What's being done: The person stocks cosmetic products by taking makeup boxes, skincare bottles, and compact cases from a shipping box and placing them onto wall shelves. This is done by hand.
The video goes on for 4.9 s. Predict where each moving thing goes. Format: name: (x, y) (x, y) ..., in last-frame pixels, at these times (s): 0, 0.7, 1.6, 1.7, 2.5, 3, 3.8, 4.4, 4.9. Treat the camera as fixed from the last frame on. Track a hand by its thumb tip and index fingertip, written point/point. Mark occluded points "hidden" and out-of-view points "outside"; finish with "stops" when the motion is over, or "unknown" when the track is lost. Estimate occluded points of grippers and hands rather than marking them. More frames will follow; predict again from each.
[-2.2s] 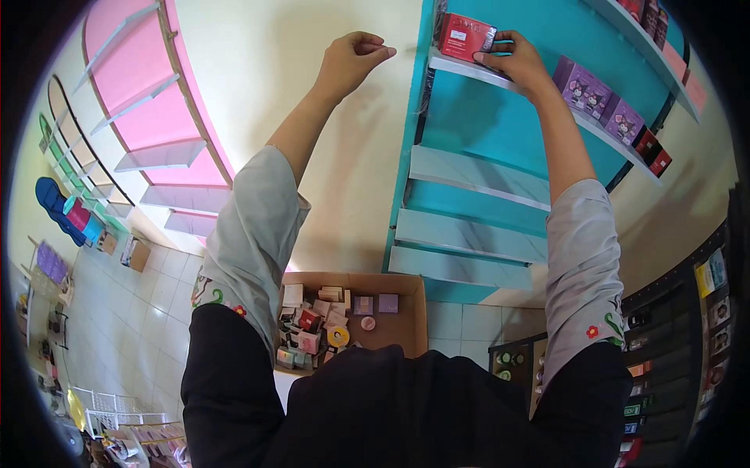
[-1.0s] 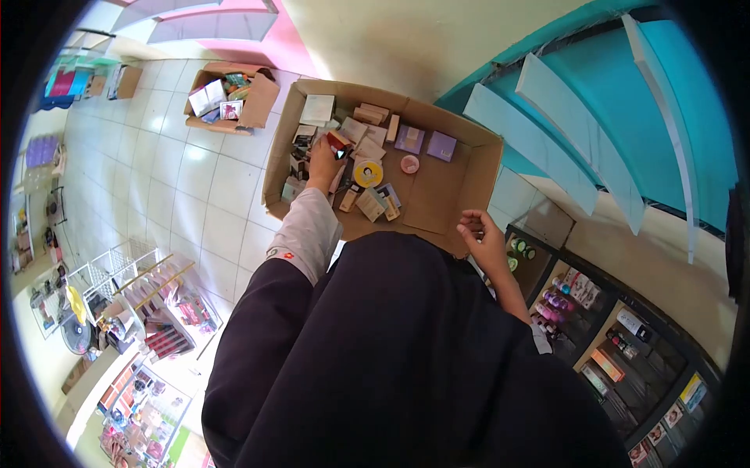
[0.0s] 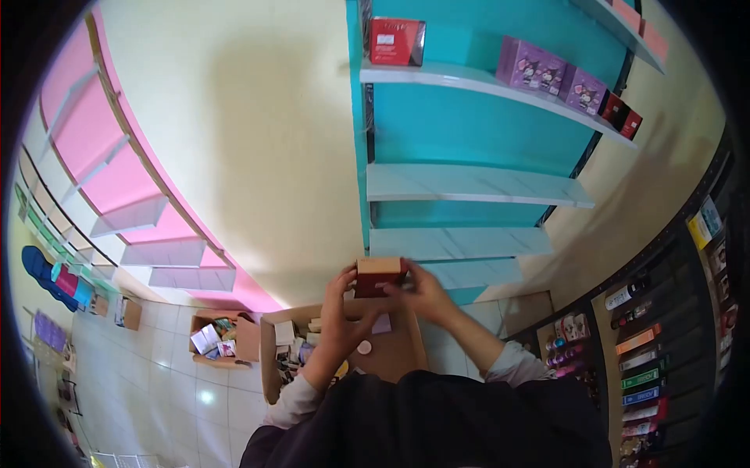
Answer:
red OMG cosmetic box: (380, 277) (426, 40) (410, 41) (408, 42) (406, 43) (444, 37) stops
left hand: (376, 300)/(353, 269) (391, 58)/(378, 38) (388, 51)/(376, 38) (389, 51)/(376, 38) (386, 53)/(371, 42) (406, 213)/(377, 182) (395, 290)/(363, 272) (308, 373)/(296, 368) (320, 378)/(310, 371)
right hand: (385, 288)/(388, 264) (423, 55)/(435, 38) (422, 54)/(430, 45) (422, 53)/(429, 45) (486, 85)/(493, 60) (637, 143)/(665, 149) (620, 122)/(647, 123) (433, 310)/(434, 315) (400, 377)/(394, 370)

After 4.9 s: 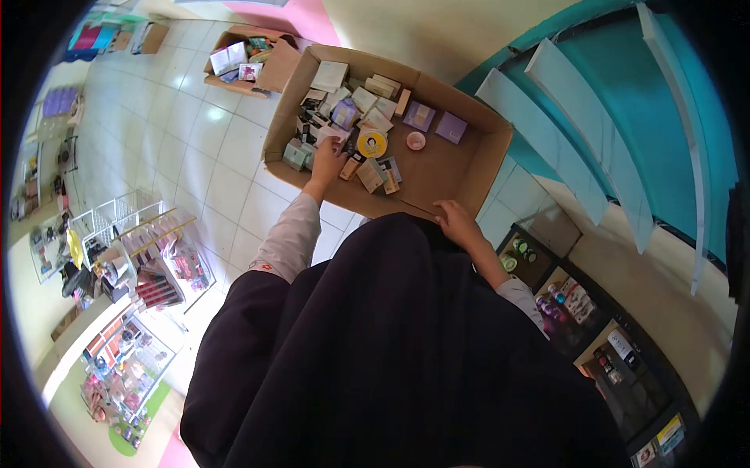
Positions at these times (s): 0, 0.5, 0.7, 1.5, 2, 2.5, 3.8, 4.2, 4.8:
round tub with yellow lid: (371, 143) (371, 143) (377, 144) (492, 143) hidden hidden hidden hidden hidden
small round pink jar: (415, 140) (415, 140) (413, 141) (524, 178) (594, 293) (616, 320) (628, 319) (637, 329) (635, 330)
left hand: (344, 154)/(337, 139) (381, 159)/(372, 130) (381, 156)/(372, 127) (497, 149)/(495, 106) unknown
right hand: (440, 217)/(439, 203) (418, 163)/(425, 139) (410, 149)/(416, 130) (527, 188)/(526, 169) (593, 307)/(601, 283) (617, 332)/(626, 311) (627, 332)/(638, 313) (634, 343)/(648, 322) (633, 344)/(647, 324)

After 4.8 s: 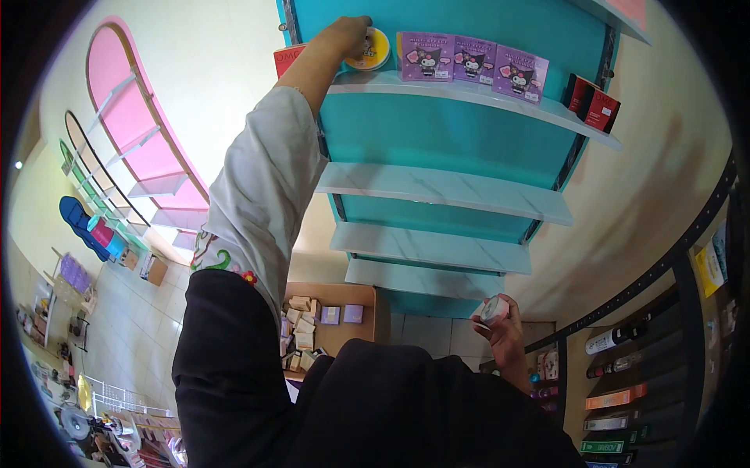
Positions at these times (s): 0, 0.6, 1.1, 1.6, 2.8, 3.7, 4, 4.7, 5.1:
left hand: (361, 51)/(364, 29) (381, 64)/(363, 32) (384, 65)/(363, 32) (383, 67)/(368, 41) (390, 53)/(361, 48) (398, 61)/(367, 43) (397, 58)/(365, 44) (380, 46)/(368, 31) (361, 42)/(344, 35)

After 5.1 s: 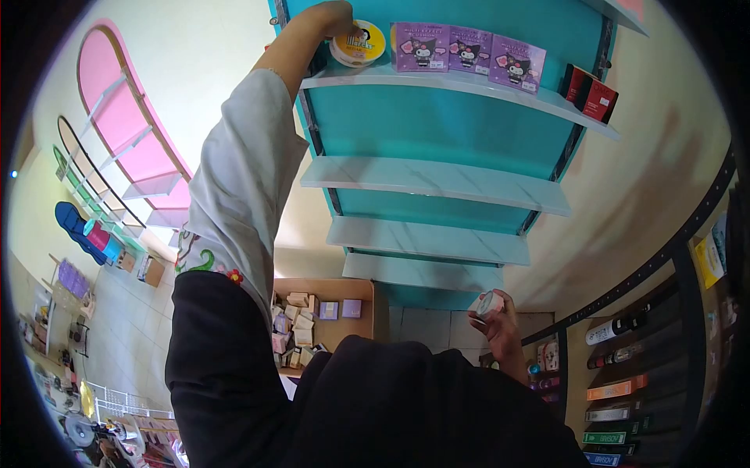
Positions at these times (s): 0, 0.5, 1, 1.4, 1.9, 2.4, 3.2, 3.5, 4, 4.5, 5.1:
round tub with yellow lid: (359, 43) (356, 58) (355, 60) (365, 59) (365, 59) (365, 59) hidden hidden hidden hidden hidden
small round pink jar: (489, 304) (490, 303) (510, 280) (574, 219) (569, 93) (558, 95) hidden hidden hidden hidden hidden
small pink carton: hidden hidden (276, 341) (276, 341) (276, 341) (276, 341) (276, 341) (276, 341) (273, 334) (270, 332) (266, 329)
left hand: (354, 34)/(337, 27) (350, 44)/(344, 39) (353, 48)/(351, 46) (382, 25)/outside (348, 266)/(340, 237) (319, 281)/(303, 253) (271, 308)/(259, 295) (272, 340)/(262, 331) (273, 337)/(267, 328) (285, 325)/(277, 312) (273, 315)/(261, 305)
right hand: (493, 313)/(496, 290) (496, 310)/(498, 288) (514, 289)/(519, 265) (567, 226)/(589, 204) (567, 105)/(573, 83) (573, 101)/(574, 95) (491, 210)/(480, 213) (355, 320)/(361, 329) (319, 335)/(321, 331) (335, 350)/(338, 345) (332, 344)/(336, 340)

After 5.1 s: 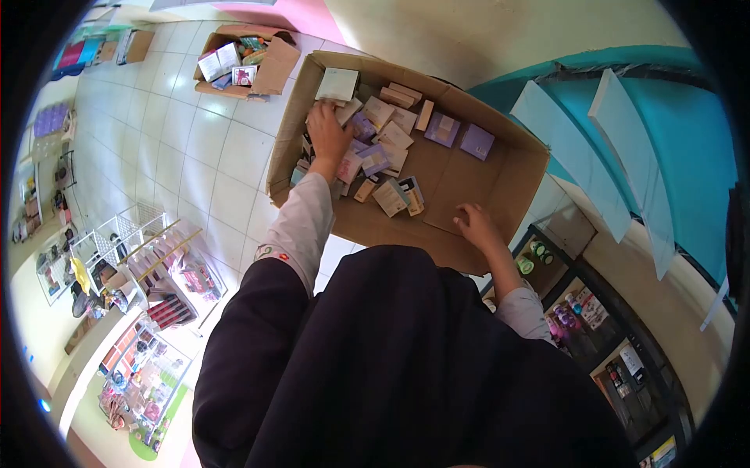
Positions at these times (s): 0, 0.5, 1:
flat white square box: (337, 85) (360, 89) (471, 191)
left hand: (353, 122)/(333, 101) (372, 106)/(338, 79) (425, 163)/(407, 120)
right hand: (458, 220)/(461, 210) (454, 214)/(455, 205) (481, 192)/(484, 180)

